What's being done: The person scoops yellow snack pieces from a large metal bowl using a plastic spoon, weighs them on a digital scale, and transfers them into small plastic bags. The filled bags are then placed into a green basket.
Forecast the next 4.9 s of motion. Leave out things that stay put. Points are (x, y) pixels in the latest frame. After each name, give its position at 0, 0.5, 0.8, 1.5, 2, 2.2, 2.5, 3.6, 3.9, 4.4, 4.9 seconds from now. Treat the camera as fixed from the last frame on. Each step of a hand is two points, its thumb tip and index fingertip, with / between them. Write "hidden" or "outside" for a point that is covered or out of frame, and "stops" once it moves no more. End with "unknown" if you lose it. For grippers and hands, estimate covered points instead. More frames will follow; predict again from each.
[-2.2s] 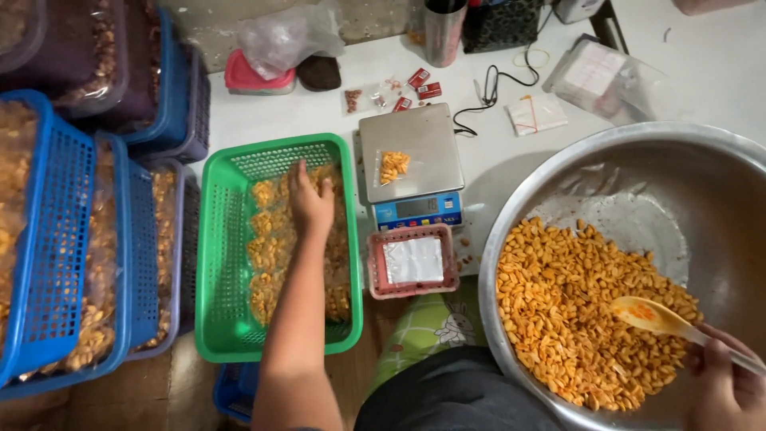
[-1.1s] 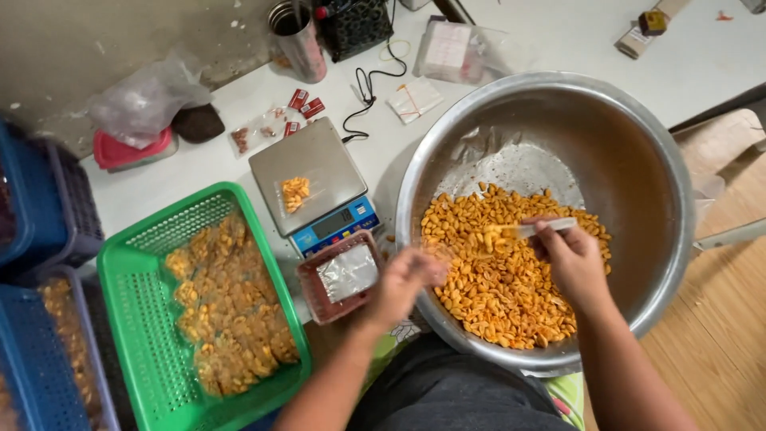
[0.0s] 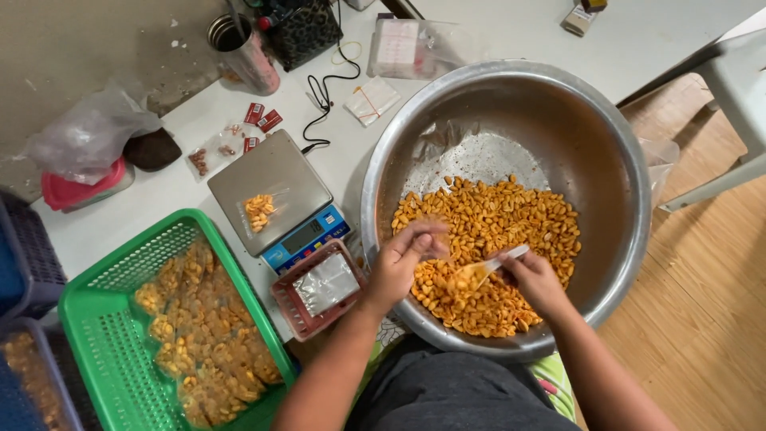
plastic spoon: (486, 268) (524, 217) (505, 239) (534, 241) (496, 248) (501, 249) (515, 249) (537, 229) (514, 235) (501, 233) (536, 222)
small clear snack bag: (260, 211) (260, 211) (260, 211) (267, 211) (341, 231) (409, 256) (415, 254) hidden hidden (274, 203) (274, 203)
small clear snack bag: (433, 243) (463, 265) (456, 264) (260, 182) (259, 184) (259, 184) (259, 184) (259, 184) (271, 159) (390, 242) (455, 267)
left hand: (426, 234)/(442, 228) (473, 275)/(469, 266) (471, 285)/(470, 255) (306, 205)/(259, 199) (323, 221)/(323, 214) (395, 239)/(409, 227) (407, 241)/(415, 230) (295, 197)/(296, 183) (290, 165)/(270, 149) (413, 252)/(408, 231) (474, 286)/(470, 249)
right hand: (504, 260)/(497, 265) (550, 211)/(537, 203) (529, 257)/(506, 250) (561, 246)/(552, 238) (515, 247)/(503, 242) (521, 246)/(511, 243) (540, 247)/(531, 241) (565, 224)/(559, 218) (535, 235)/(528, 229) (525, 229)/(515, 227) (568, 217)/(557, 211)

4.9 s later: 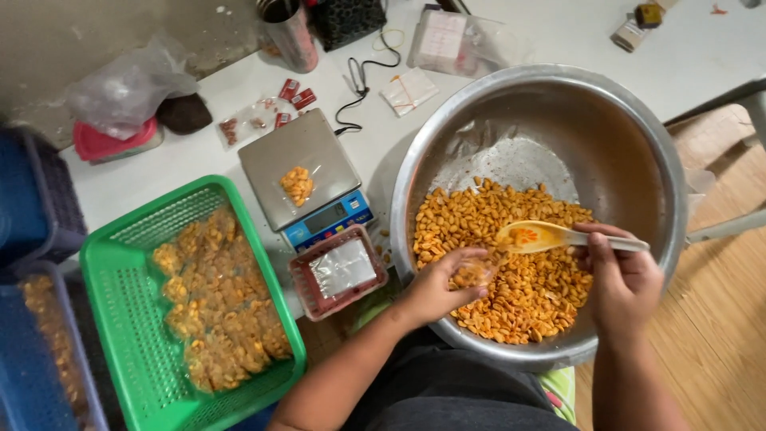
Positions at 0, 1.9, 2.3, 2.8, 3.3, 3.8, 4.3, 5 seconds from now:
plastic spoon: (560, 237) (556, 276) (516, 275) (524, 276) (547, 243) (561, 230) (506, 275) (514, 259)
small clear snack bag: hidden hidden hidden (343, 245) (481, 269) (489, 264) (499, 252) (300, 183)
left hand: (487, 294)/(487, 256) (337, 276)/(340, 263) (333, 269)/(348, 269) (331, 239)/(344, 235) (485, 271)/(484, 259) (502, 285)/(499, 247) (488, 238)/(501, 237) (336, 233)/(328, 226)
right hand: (595, 236)/(583, 229) (584, 277)/(574, 270) (531, 266)/(514, 269) (545, 269)/(527, 269) (578, 243)/(563, 246) (581, 248)/(563, 239) (523, 273)/(512, 274) (540, 251)/(530, 255)

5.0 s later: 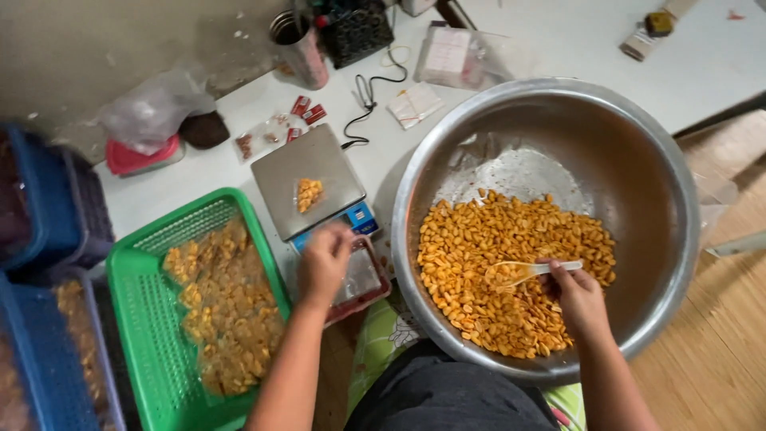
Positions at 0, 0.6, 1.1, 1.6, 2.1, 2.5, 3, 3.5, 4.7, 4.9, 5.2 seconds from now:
plastic spoon: (529, 271) (488, 273) (536, 230) (549, 241) (601, 249) (587, 259) (575, 256) (587, 266) (590, 271) (585, 270) (589, 276)
small clear snack bag: (309, 194) (309, 194) (309, 194) (309, 194) (309, 194) (321, 185) (237, 238) (448, 267) hidden hidden (310, 197)
small clear snack bag: hidden hidden (469, 270) (491, 277) (364, 186) (300, 164) (298, 172) (298, 172) (298, 172) (298, 172) (376, 185)
left hand: (349, 242)/(341, 235) (340, 271)/(348, 262) (474, 284)/(472, 272) (499, 298)/(498, 278) (356, 193)/(373, 194) (335, 199)/(333, 194) (224, 241)/(223, 233) (434, 252)/(444, 234) (353, 212)/(362, 201) (339, 193)/(324, 175) (376, 178)/(365, 167)
right hand: (556, 262)/(545, 266) (508, 264)/(496, 270) (566, 224)/(550, 221) (579, 231)/(563, 227) (639, 244)/(622, 240) (625, 253)/(610, 250) (607, 249)/(592, 247) (620, 259)/(605, 258) (624, 267)/(610, 263) stops

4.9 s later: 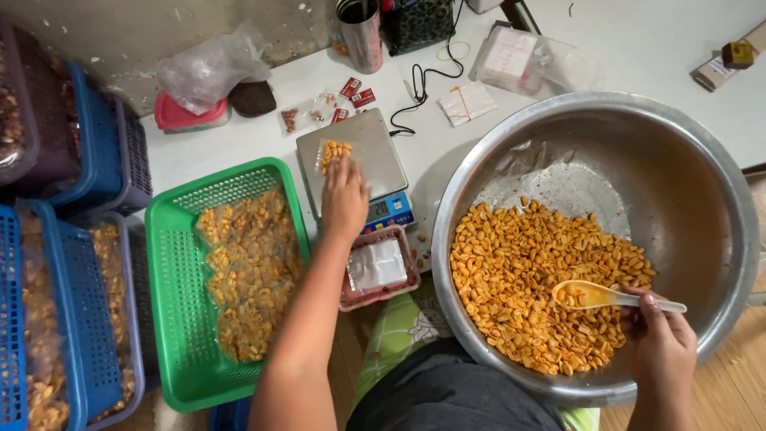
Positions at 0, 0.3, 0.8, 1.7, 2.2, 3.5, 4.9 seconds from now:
plastic spoon: (608, 297) (611, 304) (610, 303) (609, 299) (602, 291) (563, 282) (559, 282)
small clear snack bag: hidden (345, 182) (345, 182) (340, 168) (262, 207) hidden hidden
small clear snack bag: (334, 153) (413, 179) (508, 289) hidden hidden hidden hidden
small clear snack bag: hidden hidden hidden hidden hidden (420, 260) (355, 187)
left hand: (369, 183)/(356, 163) (414, 173)/(404, 160) (509, 277)/(523, 258) (375, 178)/(367, 165) (251, 204)/(266, 194) (420, 251)/(424, 255) (365, 267)/(363, 254)
right hand: (645, 297)/(630, 292) (647, 302)/(631, 296) (646, 304)/(630, 298) (646, 299)/(631, 292) (635, 288)/(624, 285) (595, 275)/(580, 279) (584, 280)/(569, 281)

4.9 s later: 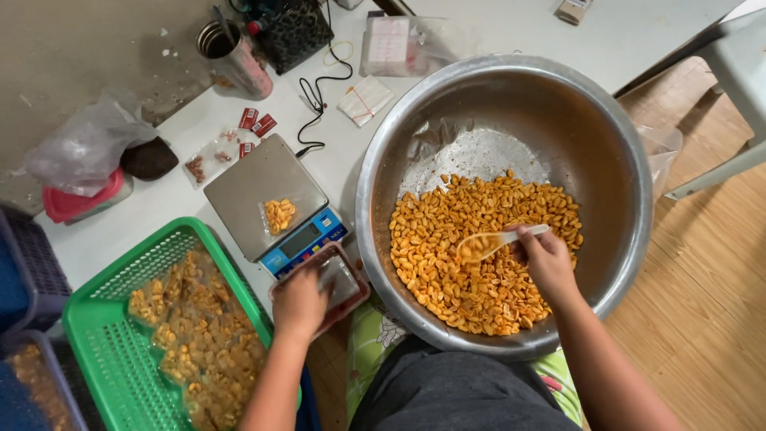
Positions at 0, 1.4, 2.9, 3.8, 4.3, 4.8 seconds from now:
plastic spoon: (500, 239) (496, 219) (560, 235) (553, 239) stops
small clear snack bag: (279, 214) (279, 214) (435, 260) (314, 231) (247, 214) (247, 214)
small clear snack bag: hidden (444, 264) (251, 196) (243, 170) (439, 260) (441, 274)
left hand: (322, 286)/(317, 274) (464, 278)/(460, 256) (424, 247)/(435, 231) (288, 191)/(252, 170) (431, 236)/(440, 227) (426, 246)/(440, 241)
right hand: (521, 231)/(509, 236) (524, 205)/(508, 203) (591, 226)/(578, 225) (584, 230)/(571, 229) stops

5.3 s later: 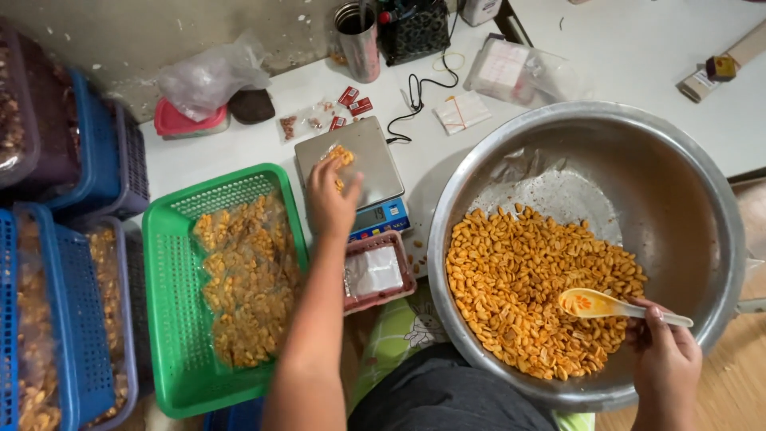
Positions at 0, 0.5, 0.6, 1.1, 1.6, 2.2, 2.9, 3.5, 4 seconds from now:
plastic spoon: (615, 308) (605, 304) (609, 307) (616, 312) (616, 310) (614, 307) (617, 307) (536, 305) (576, 269)
small clear snack bag: (337, 184) (426, 222) (459, 245) (502, 295) (463, 259) (391, 221) (330, 189) stops
small clear snack bag: (340, 156) (336, 155) (336, 155) (336, 155) (336, 155) (352, 172) (254, 231) hidden hidden
small clear snack bag: hidden hidden hidden hidden hidden hidden hidden (360, 273) (480, 299)
left hand: (356, 175)/(344, 167) (413, 209)/(418, 204) (455, 234)/(455, 214) (489, 260)/(508, 272) (461, 254)/(476, 256) (346, 169)/(326, 152) (272, 245)/(253, 224) (363, 285)/(368, 266) (486, 305)/(481, 292)
right hand: (652, 310)/(638, 303) (642, 306)/(628, 300) (645, 309)/(631, 302) (654, 314)/(637, 308) (653, 312)/(636, 305) (648, 305)/(640, 299) (639, 310)/(633, 301) (560, 299)/(543, 300) (602, 267)/(586, 265)

